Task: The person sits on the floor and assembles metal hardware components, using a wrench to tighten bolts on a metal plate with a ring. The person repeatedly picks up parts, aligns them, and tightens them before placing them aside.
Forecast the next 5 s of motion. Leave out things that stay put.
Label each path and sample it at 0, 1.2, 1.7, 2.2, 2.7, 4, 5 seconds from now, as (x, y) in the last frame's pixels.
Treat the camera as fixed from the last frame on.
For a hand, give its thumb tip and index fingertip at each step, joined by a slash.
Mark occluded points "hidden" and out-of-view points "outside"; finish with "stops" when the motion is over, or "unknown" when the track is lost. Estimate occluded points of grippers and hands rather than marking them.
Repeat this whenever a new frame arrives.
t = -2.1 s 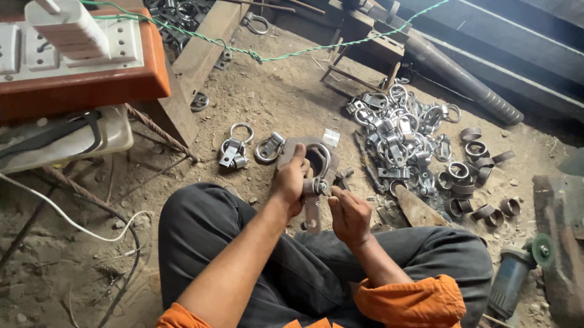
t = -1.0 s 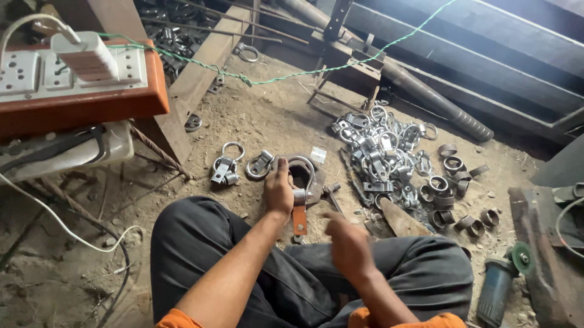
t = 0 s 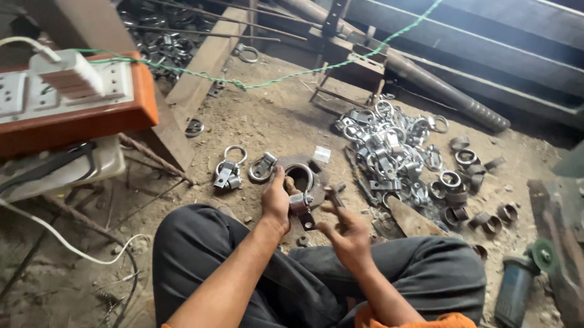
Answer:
chrome ring shackle with metal plate: (299, 198) (316, 198) (316, 200) (310, 196) (310, 196) (307, 202) (316, 188)
open-end wrench: (337, 204) (355, 192) (371, 191) (330, 191) (329, 191) (331, 198) (340, 198)
left hand: (278, 167)/(287, 184) (324, 201)/(327, 194) (324, 211)/(325, 200) (316, 203)/(323, 200) (303, 177)/(319, 190) (299, 178)/(319, 191) (321, 186)/(323, 185)
right hand: (320, 224)/(324, 208) (352, 207)/(346, 210) (368, 208)/(361, 211) (346, 214)/(345, 219) (343, 218)/(340, 203) (340, 208)/(333, 203) (331, 211)/(329, 211)

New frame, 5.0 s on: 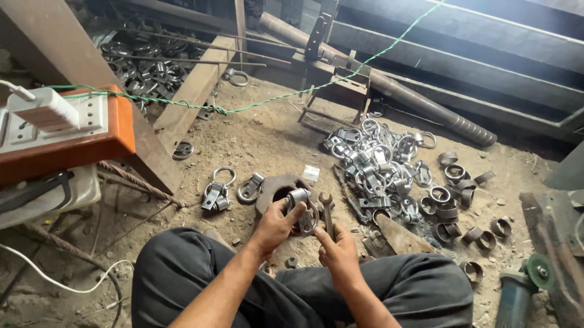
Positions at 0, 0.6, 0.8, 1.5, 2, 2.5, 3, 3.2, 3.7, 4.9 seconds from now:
chrome ring shackle with metal plate: (301, 207) (312, 216) (313, 219) (312, 215) (298, 215) (295, 215) (293, 215) (290, 219) (283, 221) (285, 220)
open-end wrench: (328, 216) (338, 223) (330, 218) (332, 220) (325, 215) (323, 215) (322, 214) (314, 216) (307, 217) (321, 217)
left hand: (304, 205)/(309, 204) (309, 230)/(315, 220) (296, 223)/(307, 207) (306, 208)/(312, 205) (281, 190)/(289, 193) (277, 187)/(292, 192) (275, 188)/(288, 181) (265, 188)/(282, 179) (254, 188)/(283, 186) (258, 192)/(299, 198)
right hand: (319, 229)/(317, 230) (322, 234)/(323, 233) (324, 234)/(327, 240) (324, 233)/(325, 238) (320, 236)/(317, 235) (320, 237)/(314, 233) (318, 235)/(312, 230) (311, 240)/(306, 238) (316, 231)/(309, 239) (323, 229)/(313, 230)

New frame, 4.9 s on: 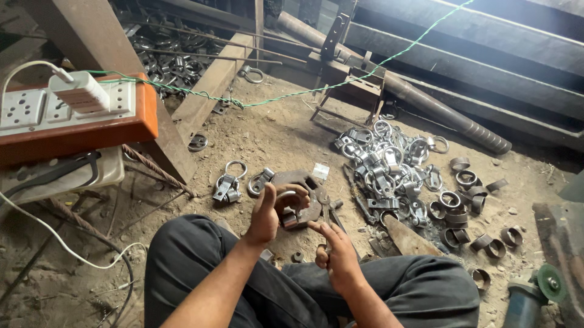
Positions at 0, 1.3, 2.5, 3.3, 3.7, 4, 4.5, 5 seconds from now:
chrome ring shackle with metal plate: (290, 213) (291, 221) (292, 221) (300, 220) (299, 239) (299, 241) (308, 226) (301, 220)
open-end wrench: (325, 213) (322, 208) (316, 227) (324, 213) (325, 222) (320, 236) (329, 210) (323, 213)
left hand: (265, 183)/(304, 193) (266, 184)/(308, 201) (269, 191)/(310, 205) (288, 213)/(317, 220) (289, 214)/(325, 224) (280, 199)/(320, 217) (296, 229)/(322, 226) (292, 224)/(316, 212)
right hand: (326, 224)/(317, 226) (324, 223)/(314, 224) (329, 224)/(312, 233) (338, 219)/(316, 229) (338, 222)/(316, 231) (331, 222)/(312, 232) (340, 218)/(322, 227) (337, 220)/(317, 229)

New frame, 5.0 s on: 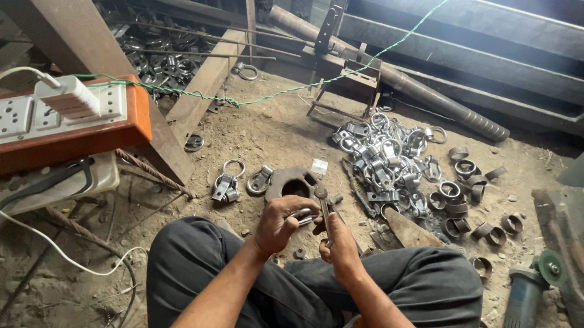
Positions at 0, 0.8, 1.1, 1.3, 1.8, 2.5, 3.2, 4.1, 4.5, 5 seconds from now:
chrome ring shackle with metal plate: (302, 217) (279, 206) (277, 206) (277, 207) (277, 208) (280, 208) (278, 199) (275, 210) (275, 207) (265, 196)
open-end wrench: (324, 209) (307, 211) (305, 216) (303, 216) (299, 220) (300, 220) (304, 219) (298, 225) (321, 217) (304, 220)
left hand: (293, 222)/(317, 209) (228, 175)/(277, 175) (224, 172)/(276, 171) (229, 171)/(275, 171) (264, 173)/(274, 177) (265, 174)/(276, 175) (284, 183)/(297, 188) (258, 168)/(277, 173) (261, 169)/(280, 176) (276, 183)/(291, 182)
right hand: (338, 215)/(318, 225) (319, 221)/(310, 220) (315, 224)/(310, 219) (311, 226)/(304, 224) (308, 227)/(310, 242) (307, 230)/(309, 247) (314, 231)/(312, 253) (305, 236)/(312, 255) (323, 234)/(324, 256) (311, 227)/(315, 249)

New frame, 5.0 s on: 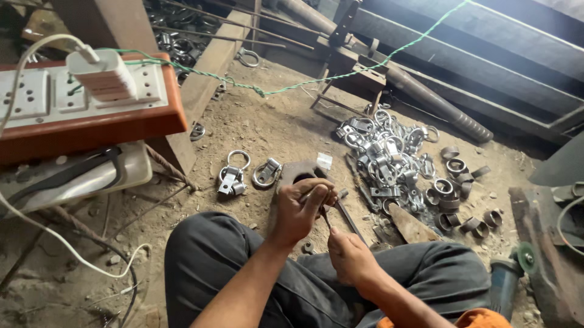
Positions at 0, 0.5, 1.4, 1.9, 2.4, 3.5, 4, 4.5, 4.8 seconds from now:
chrome ring shackle with metal plate: (308, 199) (316, 202) (316, 206) (319, 207) (315, 204) (323, 219) stops
open-end wrench: (327, 221) (341, 217) (344, 216) (335, 221) (349, 216) (349, 213) (346, 216) (347, 212) (346, 210)
left hand: (326, 186)/(333, 185) (302, 168)/(318, 173) (299, 166)/(319, 171) (305, 170)/(321, 173) (296, 165)/(311, 168) (311, 180)/(327, 187) (315, 184)/(330, 190) (312, 182)/(326, 187) (309, 181)/(326, 187)
right hand: (334, 229)/(339, 251) (345, 230)/(346, 248) (350, 229)/(354, 245) (343, 231)/(350, 249) (357, 230)/(359, 252) (340, 226)/(336, 227) (336, 223)/(332, 231) (337, 226)/(332, 225) (336, 224)/(330, 223)

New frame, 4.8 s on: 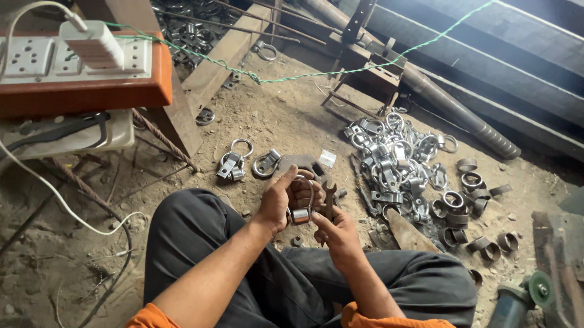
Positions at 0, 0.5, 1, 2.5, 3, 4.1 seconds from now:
open-end wrench: (329, 201) (330, 201) (330, 201) (336, 202) (339, 202) (365, 193)
left hand: (292, 167)/(309, 175) (284, 163)/(309, 175) (287, 163)/(311, 175) (286, 162)/(309, 175) (288, 163)/(309, 175) (284, 161)/(299, 167)
right hand: (317, 214)/(313, 213) (322, 209)/(316, 216) (319, 212)/(314, 217) (320, 215)/(317, 211) (319, 218)/(320, 210) (357, 215)/(349, 207)

